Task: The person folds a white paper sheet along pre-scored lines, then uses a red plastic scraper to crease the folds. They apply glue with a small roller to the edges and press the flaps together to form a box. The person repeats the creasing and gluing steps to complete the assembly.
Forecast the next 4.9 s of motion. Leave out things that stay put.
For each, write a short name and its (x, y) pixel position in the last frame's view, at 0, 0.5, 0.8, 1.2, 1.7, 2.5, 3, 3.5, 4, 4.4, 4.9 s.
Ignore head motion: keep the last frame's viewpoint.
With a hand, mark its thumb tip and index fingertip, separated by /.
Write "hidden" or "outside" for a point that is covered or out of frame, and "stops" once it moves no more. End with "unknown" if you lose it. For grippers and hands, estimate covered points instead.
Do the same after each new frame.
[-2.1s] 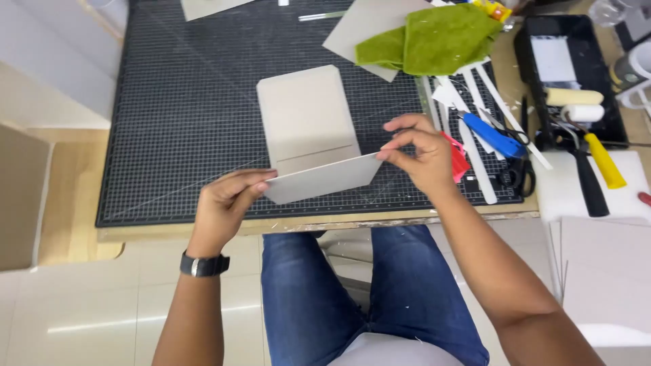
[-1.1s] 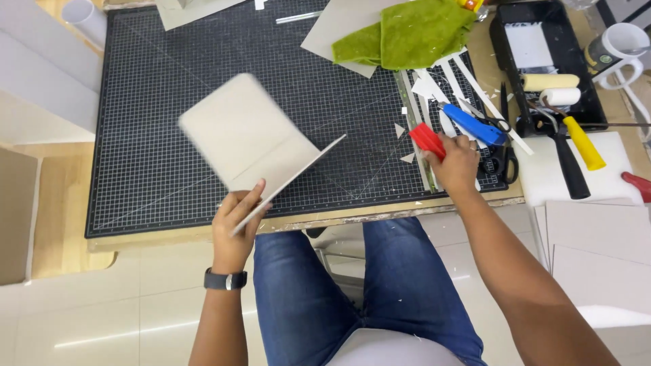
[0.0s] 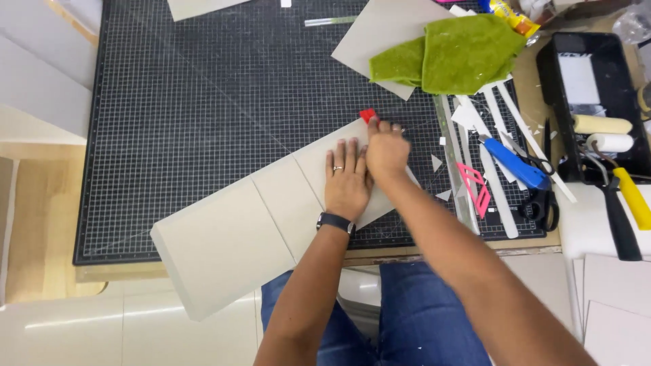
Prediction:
red plastic scraper: (368, 116) (377, 108) (382, 110) (392, 123) (384, 155) (408, 173) (405, 183) (422, 171) (432, 189) (403, 183) (374, 112)
left hand: (373, 172)/(366, 148) (373, 170)/(364, 147) (371, 171)/(364, 148) (371, 170)/(363, 149) (373, 170)/(363, 150) (369, 171)/(362, 151) (369, 171)/(362, 151) (364, 175)/(359, 155) (423, 307)/(431, 292) (375, 177)/(365, 157) (377, 177)/(367, 157)
right hand: (368, 147)/(374, 121) (387, 124)/(386, 113) (390, 128)/(388, 120) (406, 138)/(399, 130) (394, 169)/(392, 163) (420, 197)/(416, 183) (416, 199)/(407, 180) (431, 185)/(429, 170) (427, 196)/(427, 173) (411, 184)/(406, 177) (380, 116)/(379, 107)

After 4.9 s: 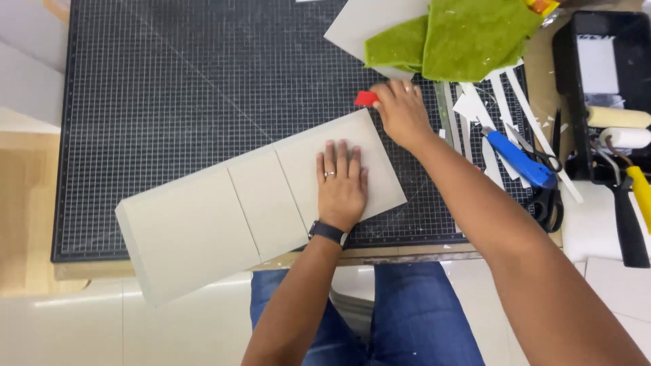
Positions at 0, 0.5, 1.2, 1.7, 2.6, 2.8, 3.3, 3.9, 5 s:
scored three-panel paper-covered board: (262, 203) (262, 202) (263, 205) (263, 204) (262, 206) (263, 207) (261, 207) (250, 194) (249, 189)
red plastic scraper: (366, 99) (363, 95) (354, 107) (364, 132) (378, 171) (387, 189) (391, 202) (426, 81) (446, 128)
green cloth: (460, 41) (460, 41) (460, 41) (460, 41) (460, 41) (460, 41) (460, 41) (460, 41) (466, 56)
left hand: (367, 170)/(357, 148) (366, 169)/(356, 148) (367, 171)/(357, 150) (359, 169)/(351, 150) (349, 172)/(350, 147) (350, 173)/(352, 148) (352, 172)/(352, 147) (339, 158)/(341, 140) (425, 105)/(416, 99)
right hand: (373, 102)/(373, 93) (370, 98)/(370, 88) (362, 110)/(360, 101) (375, 135)/(370, 128) (387, 173)/(381, 169) (398, 189)/(393, 184) (398, 205)/(397, 197) (427, 84)/(429, 68) (459, 108)/(448, 106)

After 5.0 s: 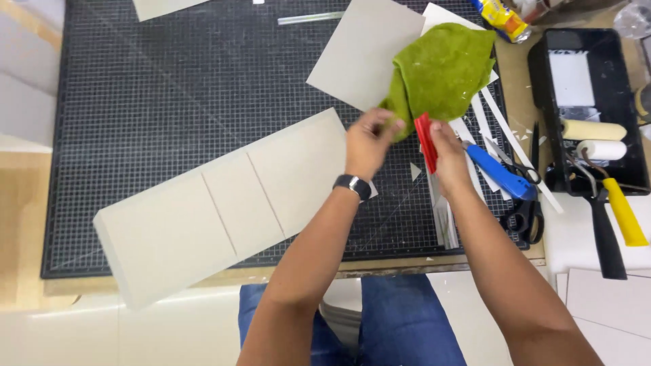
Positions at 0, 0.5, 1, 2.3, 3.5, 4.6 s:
scored three-panel paper-covered board: (236, 203) (239, 206) (239, 204) (234, 219) stops
red plastic scraper: (426, 141) (385, 170) (377, 207) (334, 122) (343, 125) (351, 179)
green cloth: (440, 73) (431, 91) (412, 110) (431, 80) stops
left hand: (404, 120)/(396, 114) (348, 176)/(347, 161) (348, 174)/(345, 160) (332, 189)/(324, 174) (331, 189)/(325, 173) (323, 185)/(325, 172)
right hand: (436, 123)/(428, 120) (388, 150)/(384, 136) (372, 189)/(370, 185) (342, 122)/(343, 118) (352, 132)/(350, 117) (360, 182)/(354, 176)

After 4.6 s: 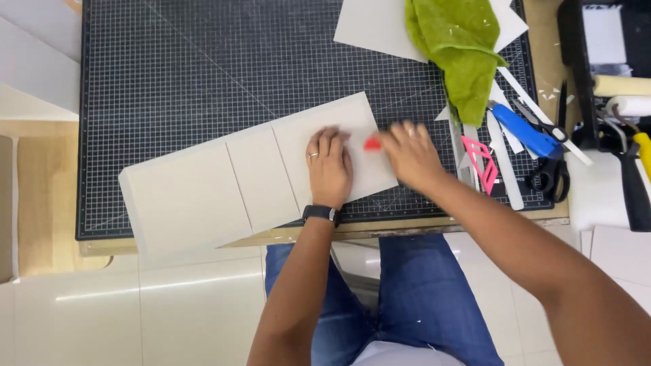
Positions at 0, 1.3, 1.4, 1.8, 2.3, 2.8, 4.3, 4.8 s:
scored three-panel paper-covered board: (259, 180) (292, 282) (303, 304) (347, 301) (351, 296) (363, 309) (338, 297) (348, 177)
red plastic scraper: (373, 143) (497, 183) (516, 188) (549, 249) (486, 252) outside (538, 172) (538, 172)
left hand: (345, 150)/(347, 137) (377, 305)/(392, 289) (369, 326)/(371, 315) (297, 335)/(294, 315) (282, 310)/(285, 307) (322, 295)/(320, 284) outside (56, 275)/(28, 275)
right hand: (382, 146)/(376, 141) (491, 191)/(503, 180) (506, 191)/(520, 178) (572, 228)/(579, 236) (469, 253)/(490, 250) (370, 350)/outside (409, 211)/(373, 220) (421, 205)/(427, 197)

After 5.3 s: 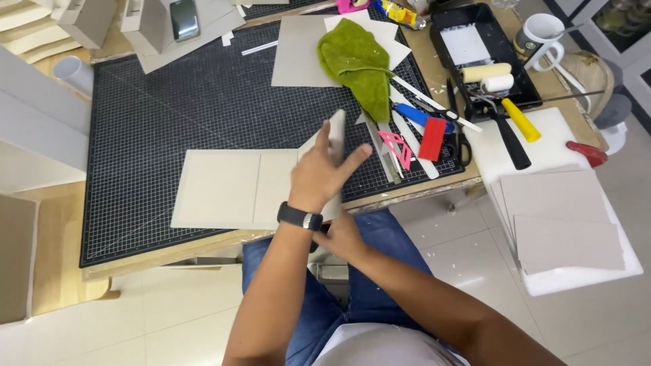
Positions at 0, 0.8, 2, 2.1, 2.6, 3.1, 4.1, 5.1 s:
scored three-panel paper-covered board: (270, 188) (238, 182) (212, 187) (214, 184) (222, 190) (228, 188) (233, 204) (276, 218)
red plastic scraper: (432, 139) (434, 125) (266, 118) (273, 105) (264, 127) (242, 230) (400, 128) (400, 128)
left hand: (370, 148)/(326, 125) (298, 148)/(294, 137) (282, 147)/(278, 144) (286, 174)/(279, 166) (291, 238)/(267, 183) (274, 204)/(270, 189) (281, 214)/(275, 201) (296, 129)/(294, 127)
right hand: (308, 229)/(316, 209) (436, 133)/(446, 126) (283, 126)/(262, 106) (289, 114)/(272, 90) (282, 136)/(265, 111) (260, 237)/(242, 222) (346, 183)/(351, 138) (310, 145)/(311, 135)

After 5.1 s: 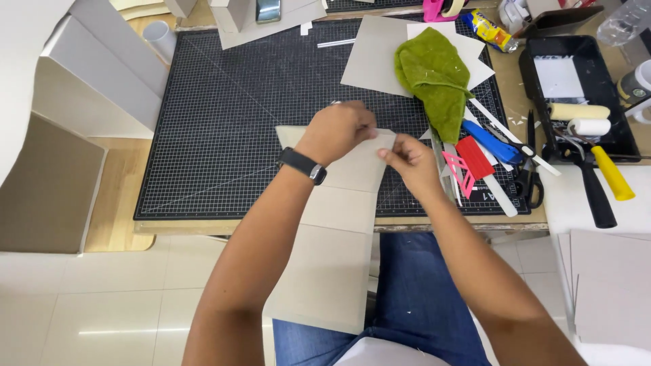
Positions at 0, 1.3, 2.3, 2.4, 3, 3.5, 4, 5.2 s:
scored three-panel paper-covered board: (331, 219) (333, 212) (335, 213) (335, 214) (344, 216) (343, 219) (337, 212) (321, 212)
left hand: (373, 134)/(371, 132) (372, 146)/(373, 148) (380, 139)/(382, 138) (379, 141)/(382, 144) (385, 135)/(375, 142) (389, 139)/(383, 142) (308, 109)/(324, 58) (302, 135)/(288, 118)
right hand: (380, 152)/(382, 143) (385, 157)/(394, 156) (379, 163)/(385, 146) (384, 159)/(383, 154) (386, 154)/(382, 148) (385, 159)/(381, 157) (386, 153)/(384, 153) (314, 125)/(320, 128)

